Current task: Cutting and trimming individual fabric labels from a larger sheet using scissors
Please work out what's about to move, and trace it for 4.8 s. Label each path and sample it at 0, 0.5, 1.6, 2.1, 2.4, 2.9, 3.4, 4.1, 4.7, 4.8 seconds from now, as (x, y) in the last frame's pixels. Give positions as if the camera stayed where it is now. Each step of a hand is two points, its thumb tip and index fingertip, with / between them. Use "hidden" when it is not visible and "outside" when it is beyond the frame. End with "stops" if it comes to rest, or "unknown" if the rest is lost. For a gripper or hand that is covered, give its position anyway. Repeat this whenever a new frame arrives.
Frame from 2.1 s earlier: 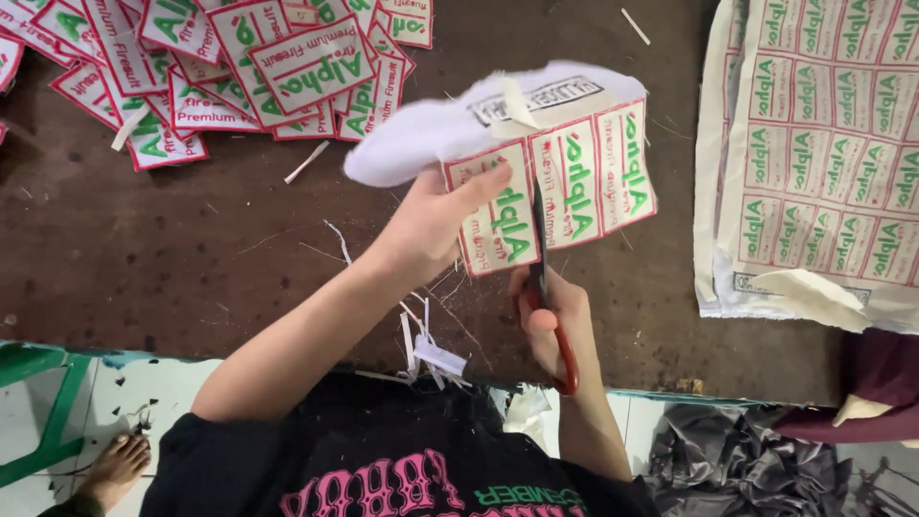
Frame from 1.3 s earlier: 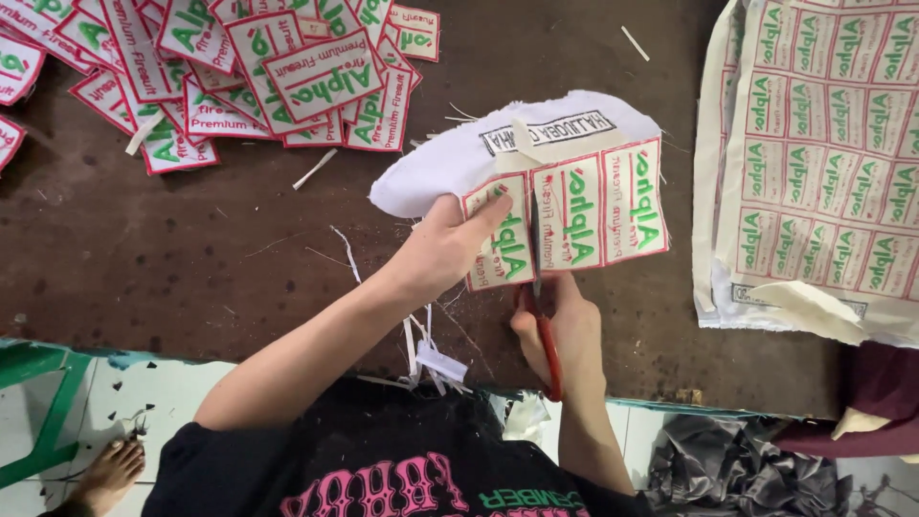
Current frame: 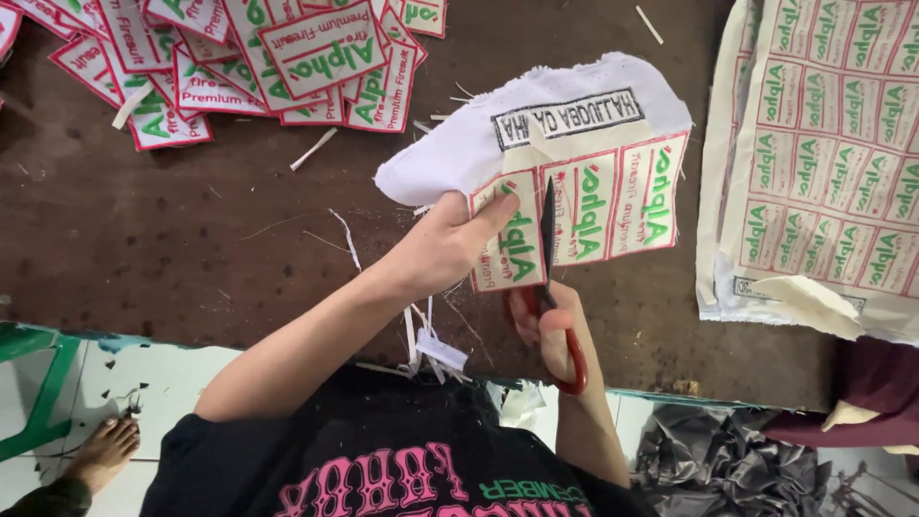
red-handled scissors: (546, 287) (545, 284) (543, 280) (544, 279) (546, 271) (543, 280) (558, 282) (575, 284) (568, 285) (567, 283)
red-bordered Alpha label: (507, 233) (504, 238) (502, 248) (504, 267) (507, 271) (482, 236) stops
white fabric strip with labels: (574, 161) (569, 163) (552, 147) (552, 165) (547, 166) (543, 148) (588, 215) (594, 215) (570, 205) (566, 202)
left hand: (519, 190)/(550, 200) (519, 200)/(542, 209) (533, 190)/(523, 183) (535, 204)/(523, 213) (538, 204)/(523, 224) (501, 213)/(497, 205) (507, 232)/(504, 193) (516, 223)/(505, 230) (511, 221)/(502, 224) (510, 219)/(501, 223)
right hand: (573, 329)/(514, 325) (562, 327)/(523, 327) (544, 312)/(519, 316) (572, 305)/(493, 297) (579, 307)/(489, 306) (562, 292)/(507, 326) (586, 315)/(539, 322) (622, 337)/(545, 326) (605, 336)/(556, 325) (600, 332)/(558, 323)

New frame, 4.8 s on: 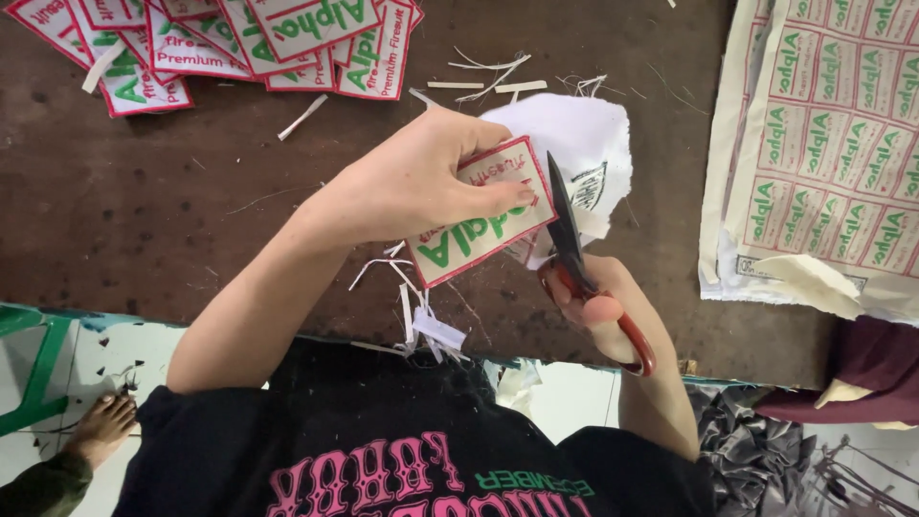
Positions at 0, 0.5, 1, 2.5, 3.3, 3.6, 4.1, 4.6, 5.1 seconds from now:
red-handled scissors: (572, 260) (566, 261) (559, 259) (568, 217) (603, 234) (544, 264) (570, 273) (578, 262) (585, 256)
red-bordered Alpha label: (484, 213) (481, 212) (476, 211) (496, 203) (530, 205) (502, 191) (460, 178) (467, 181) (467, 185)
white fabric strip with labels: (574, 172) (568, 169) (568, 165) (592, 143) (547, 159) stops
left hand: (514, 191)/(504, 196) (508, 180)/(499, 191) (507, 178)/(498, 192) (526, 165)/(519, 169) (479, 167)/(485, 169) (523, 209)/(513, 190) (506, 198)/(513, 187) (515, 203)/(527, 179) (516, 219)/(529, 220)
right hand: (606, 311)/(561, 301) (611, 314)/(563, 308) (605, 308)/(555, 308) (616, 244)/(537, 269) (541, 228)/(538, 232) (495, 253)/(504, 245) (530, 310)/(582, 282) (542, 289)/(596, 259) (540, 301)/(608, 252)

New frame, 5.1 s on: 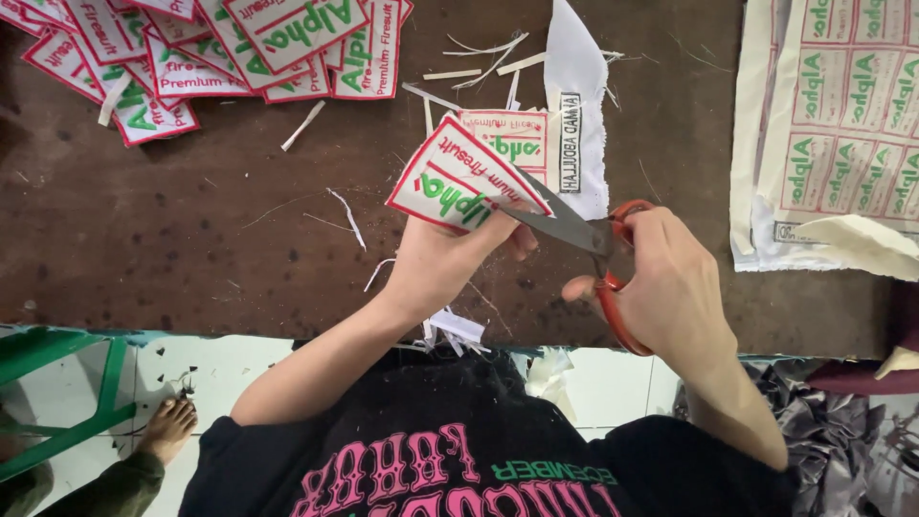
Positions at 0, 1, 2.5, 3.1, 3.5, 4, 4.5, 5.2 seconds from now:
red-handled scissors: (597, 241) (582, 244) (566, 234) (554, 230) (547, 228) (540, 227) (534, 228) (567, 241)
red-bordered Alpha label: (462, 181) (456, 189) (468, 188) (476, 202) (477, 209) (479, 215) (479, 212) (447, 230)
left hand: (516, 212)/(530, 211) (515, 217)/(524, 226) (484, 204)/(484, 171) (490, 194)/(491, 179) (486, 199)/(485, 181) (478, 177)/(477, 177) (472, 173)/(473, 173) (483, 213)/(493, 205)
right hand: (553, 291)/(623, 235) (546, 305)/(601, 265) (527, 297)/(582, 254) (512, 289)/(571, 244) (503, 273)/(564, 246) (493, 288)/(551, 239) (503, 294)/(536, 258) (533, 312)/(594, 252)

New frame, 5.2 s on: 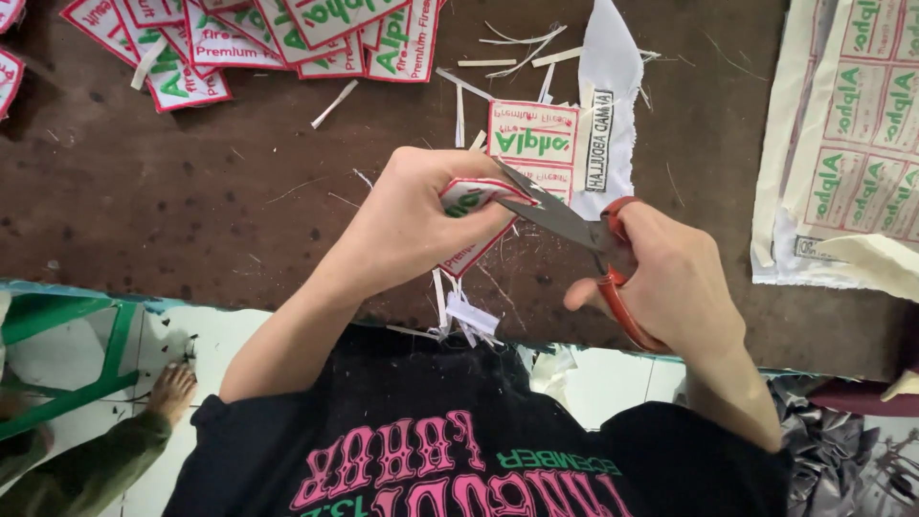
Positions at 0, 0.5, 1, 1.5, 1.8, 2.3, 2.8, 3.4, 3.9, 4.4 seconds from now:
red-handled scissors: (593, 238) (608, 233) (601, 217) (652, 256) (668, 276) (655, 283) (606, 296) (599, 269) (591, 264) (585, 261)
red-bordered Alpha label: (480, 218) (476, 202) (508, 196) (407, 68) outside stops
white fabric strip with labels: (570, 144) (570, 144) (570, 144) (570, 144) (570, 144) (593, 110) (602, 76) (600, 90) (584, 92) (567, 89)
left hand: (518, 203)/(529, 195) (508, 160)/(514, 163) (499, 159)/(523, 144) (437, 35)/(442, 14) (537, 175)/(518, 115) (571, 112)/(553, 129) (589, 121)/(588, 105) (586, 151)/(584, 133) (579, 150)/(576, 137) (573, 150)/(569, 139)
right hand: (555, 307)/(619, 251) (587, 276)/(616, 267) (542, 234)/(539, 247) (617, 263)/(589, 275) (639, 278)/(607, 290) (637, 284)/(596, 301) (641, 334)/(571, 334) (621, 303)/(560, 298) (624, 309)/(554, 298) (611, 303)/(553, 298)

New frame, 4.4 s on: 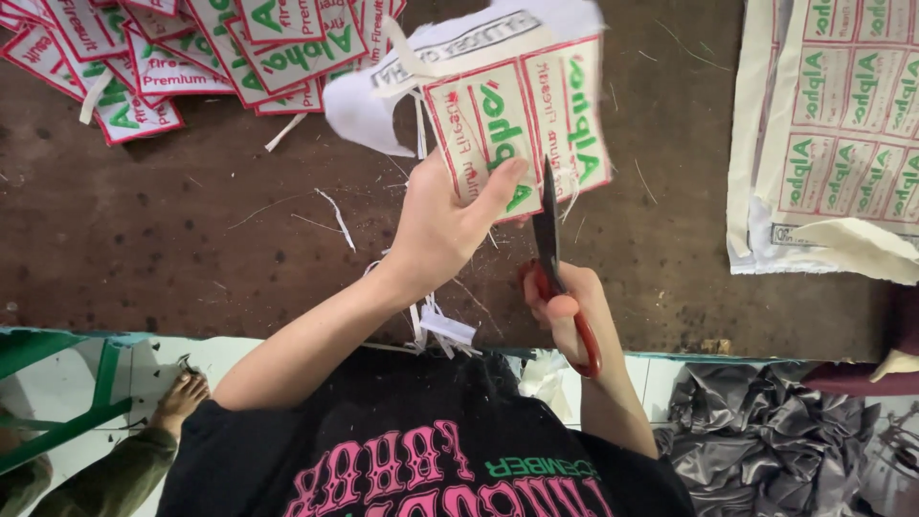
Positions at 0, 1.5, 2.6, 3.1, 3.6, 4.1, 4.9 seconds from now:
white fabric strip with labels: (495, 103) (487, 117) (490, 137) (494, 145) (503, 152) (492, 140) (479, 154)
left hand: (517, 161)/(515, 150) (520, 177)/(516, 167) (518, 201)/(522, 191) (518, 187)/(520, 167) (525, 202)/(520, 181) (508, 161)/(509, 143) (506, 180)/(518, 179)
right hand: (573, 311)/(525, 305) (566, 319)/(509, 315) (563, 303)/(512, 303) (563, 318)/(510, 308) (561, 312)/(511, 307) (558, 318)/(506, 308) (564, 315)/(513, 329)

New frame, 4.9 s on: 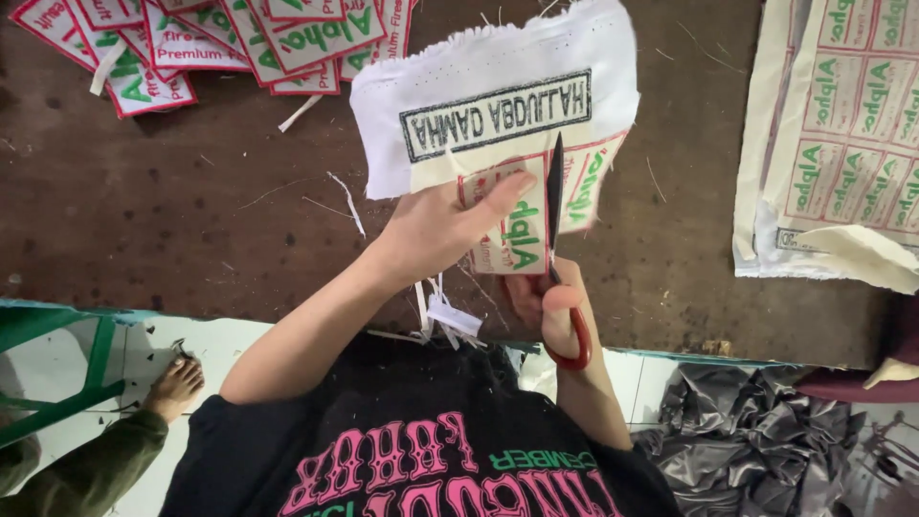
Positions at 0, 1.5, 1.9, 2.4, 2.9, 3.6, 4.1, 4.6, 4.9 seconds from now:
red-handled scissors: (551, 258) (555, 263) (565, 281) (561, 283) (552, 276) (546, 269) (541, 267) (552, 285) (578, 293)
white fabric strip with labels: (505, 141) (545, 150) (536, 183) (527, 185) (519, 186) (515, 182) (505, 181) (491, 180) (492, 184)
left hand: (530, 170)/(538, 171) (504, 202)/(521, 138) (489, 216)/(518, 149) (483, 224)/(499, 200) (488, 194)/(492, 195) (489, 195)/(489, 199) (492, 200)/(490, 195) (487, 208)/(483, 194) (497, 221)/(494, 204)
right hand: (579, 307)/(523, 322) (578, 285)/(523, 303) (602, 324)/(550, 322) (589, 322)/(546, 325) (598, 333)/(519, 304) (564, 314)/(541, 320) (552, 314)/(534, 311) (592, 321)/(529, 323) (610, 324)/(565, 338)

